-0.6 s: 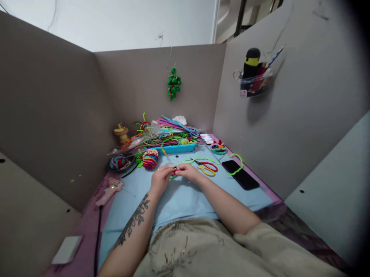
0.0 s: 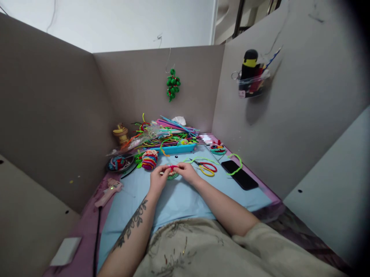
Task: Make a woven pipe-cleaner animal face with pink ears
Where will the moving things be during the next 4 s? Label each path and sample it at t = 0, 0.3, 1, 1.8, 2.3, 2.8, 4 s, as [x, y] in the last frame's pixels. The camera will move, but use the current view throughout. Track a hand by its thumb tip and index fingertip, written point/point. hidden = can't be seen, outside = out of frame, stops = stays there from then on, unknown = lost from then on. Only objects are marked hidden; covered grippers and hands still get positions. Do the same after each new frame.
left hand: [171, 169]/[171, 168] [171, 170]/[172, 169] [174, 174]/[175, 177] [174, 170]/[175, 171] [173, 169]/[173, 175] stops

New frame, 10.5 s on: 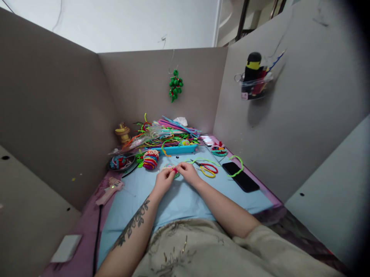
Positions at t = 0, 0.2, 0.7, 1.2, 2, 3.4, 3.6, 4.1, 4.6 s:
pink pipe-cleaner ear: [175, 168] [175, 169] [175, 168] [172, 166] [176, 168] [176, 169] [177, 168] [173, 164] [166, 164]
left hand: [174, 171]/[174, 178] [174, 171]/[174, 178] [174, 170]/[176, 177] [171, 168]/[173, 173] [176, 170]/[177, 175] [175, 170]/[176, 176] [164, 166]/[169, 167] [161, 169]/[160, 166] [161, 171]/[163, 168]
right hand: [177, 167]/[178, 171] [177, 166]/[177, 171] [177, 167]/[177, 170] [180, 161]/[177, 161] [177, 167]/[178, 170] [178, 167]/[178, 169] [180, 165]/[179, 167] [176, 161]/[175, 162] [166, 162]/[165, 161]

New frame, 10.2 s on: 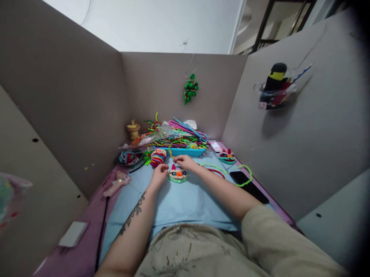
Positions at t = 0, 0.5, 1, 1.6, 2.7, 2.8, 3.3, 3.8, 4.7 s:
twisted lime-green pipe cleaner: [251, 173] [251, 173] [251, 173] [251, 173] [251, 173] [251, 173] [251, 173] [247, 169] [243, 164]
thin lime-green pipe cleaner: [211, 165] [211, 165] [211, 165] [211, 165] [211, 165] [211, 165] [202, 170] [204, 172] [229, 159]
pale pink pipe cleaner: hidden hidden hidden [204, 153] [219, 184] [220, 187] [240, 185] [243, 185] [246, 186]
left hand: [167, 172]/[168, 168] [165, 167]/[166, 165] [169, 171]/[175, 163] [168, 170]/[173, 165] [169, 167]/[169, 160] [169, 167]/[169, 161] [170, 167]/[171, 163] [172, 168]/[173, 164] [170, 167]/[170, 163]
right hand: [178, 162]/[173, 163] [195, 162]/[193, 160] [186, 172]/[182, 165] [181, 176]/[176, 169] [226, 172]/[228, 171] [226, 172]/[229, 172] [228, 160]/[227, 159] [223, 168]/[223, 164] [245, 168]/[242, 167]

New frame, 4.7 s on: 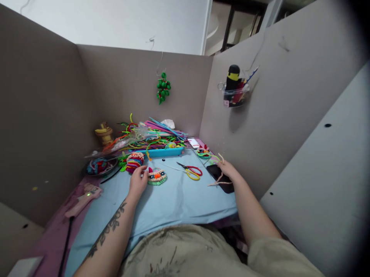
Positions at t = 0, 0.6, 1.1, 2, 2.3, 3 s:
twisted lime-green pipe cleaner: [216, 158] [218, 160] [219, 187] [206, 201] [196, 172] [127, 124]
thin lime-green pipe cleaner: [203, 156] [205, 157] [200, 160] [195, 168] [188, 141] [128, 123]
pale pink pipe cleaner: [220, 178] [224, 180] [222, 184] [218, 198] [209, 163] [139, 130]
right hand: [218, 162]/[216, 162] [221, 165]/[222, 168] [214, 163]/[212, 162] [206, 179]/[208, 184] [204, 152]/[203, 157] [138, 120]/[141, 117]

